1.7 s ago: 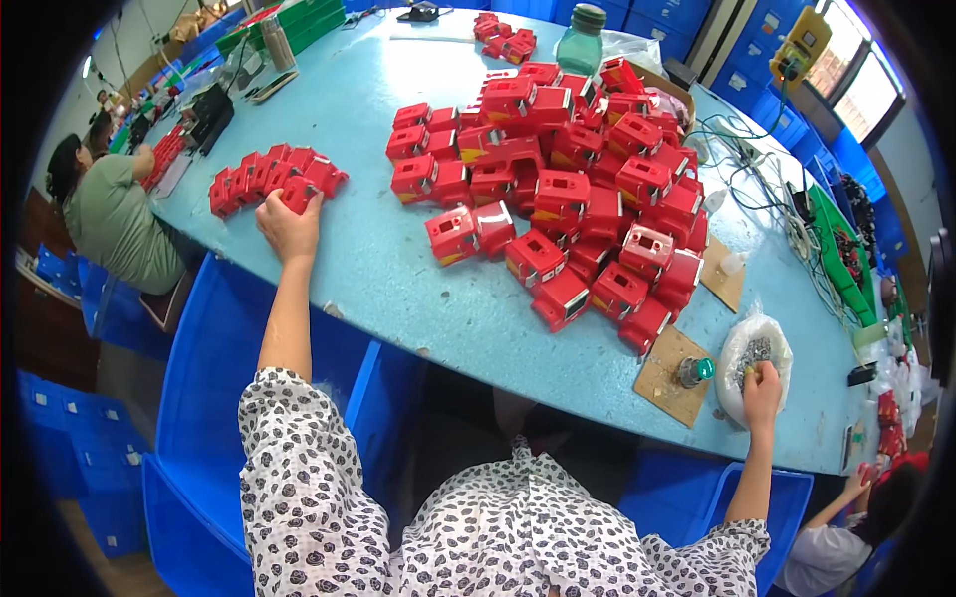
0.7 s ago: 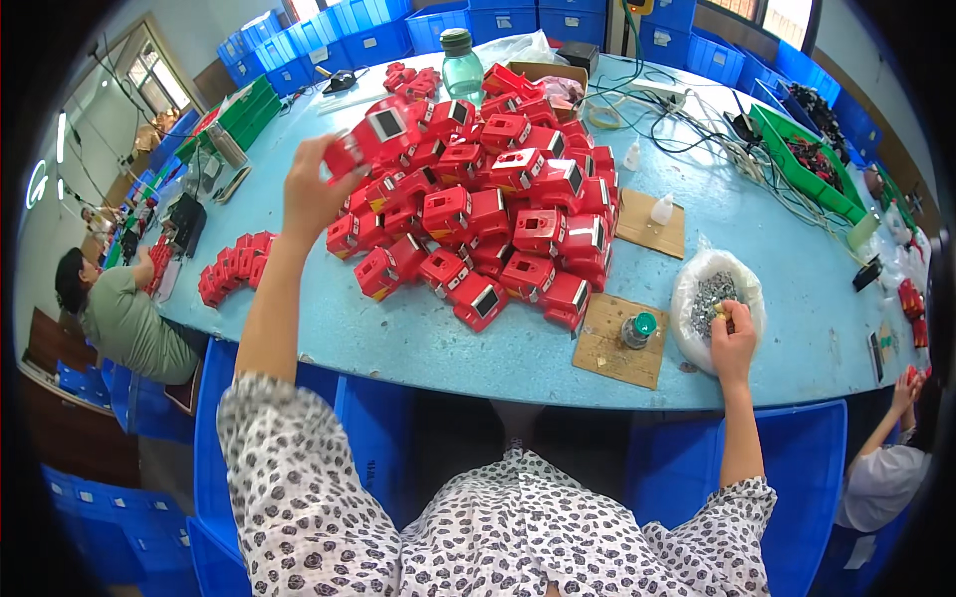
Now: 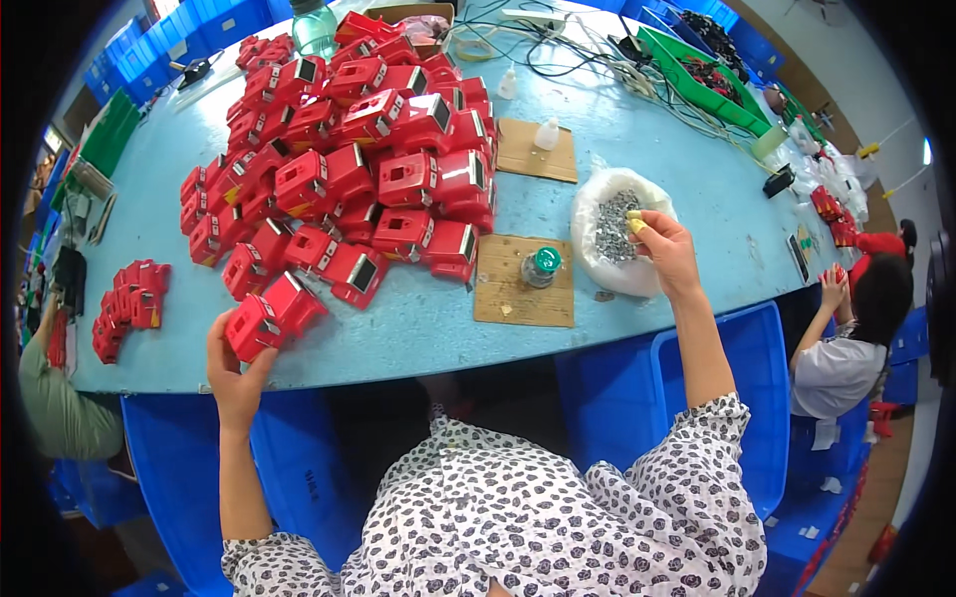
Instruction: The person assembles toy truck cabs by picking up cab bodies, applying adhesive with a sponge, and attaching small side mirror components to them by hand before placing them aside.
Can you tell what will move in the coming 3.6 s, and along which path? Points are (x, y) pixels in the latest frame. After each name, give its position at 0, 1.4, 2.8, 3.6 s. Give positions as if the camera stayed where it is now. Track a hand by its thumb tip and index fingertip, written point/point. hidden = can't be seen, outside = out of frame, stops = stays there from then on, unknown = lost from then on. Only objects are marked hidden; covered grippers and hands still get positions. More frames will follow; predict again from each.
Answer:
red toy truck cab: (273, 318) (481, 331) (507, 309) (496, 317)
small silver mirror piece: (629, 221) (579, 251) (497, 365) hidden
left hand: (269, 352)/(232, 308) (415, 297)/(463, 282) (464, 301)/(497, 287) (457, 312)/(495, 304)
right hand: (636, 222)/(630, 217) (588, 249)/(580, 249) (516, 369)/(513, 354) (491, 384)/(478, 364)

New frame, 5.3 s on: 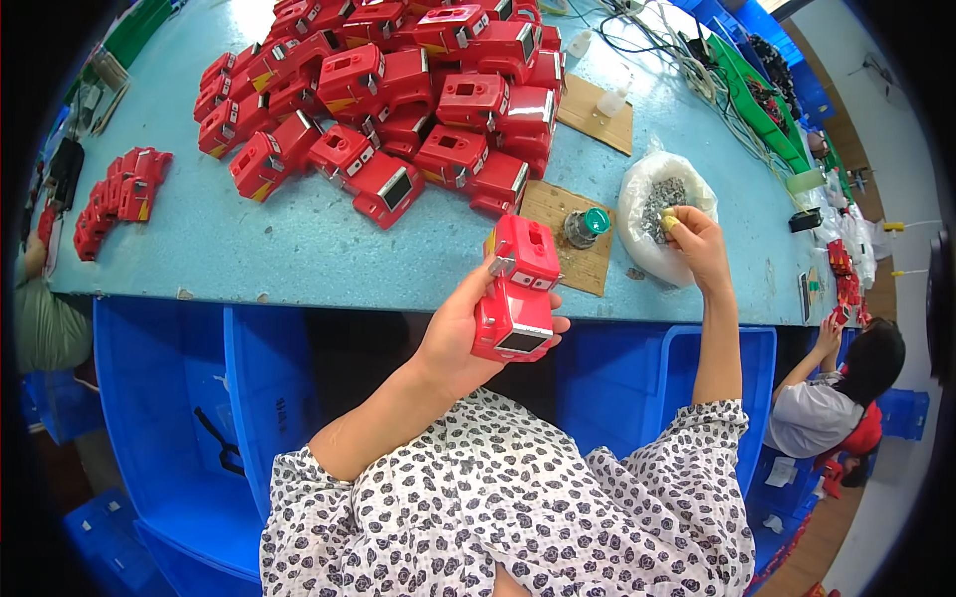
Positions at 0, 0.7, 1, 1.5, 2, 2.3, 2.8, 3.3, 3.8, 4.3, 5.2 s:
red toy truck cab: (518, 290) (526, 294) (522, 290) (511, 288) (506, 286) (500, 286) (511, 289) (508, 283) (505, 286) (500, 282) (486, 276)
small silver mirror piece: (663, 218) (622, 246) (602, 263) (593, 259) (606, 218) (607, 219) (605, 220) (547, 310) (541, 317) (536, 308) (522, 296)
left hand: (490, 256)/(541, 263) (497, 260)/(548, 270) (491, 261)/(545, 268) (480, 257)/(537, 262) (471, 254)/(528, 255) (465, 254)/(523, 255) (473, 258)/(533, 264) (470, 256)/(530, 258) (468, 257)/(518, 254) (462, 254)/(515, 251) (454, 251)/(504, 247)
right hand: (670, 221)/(664, 213) (639, 241)/(629, 238) (615, 256)/(607, 254) (610, 256)/(597, 255) (619, 223)/(622, 227) (617, 223)/(624, 227) (617, 225)/(622, 229) (566, 312)/(563, 310) (553, 325)/(550, 322) (545, 313)/(544, 316) (546, 305)/(534, 285)

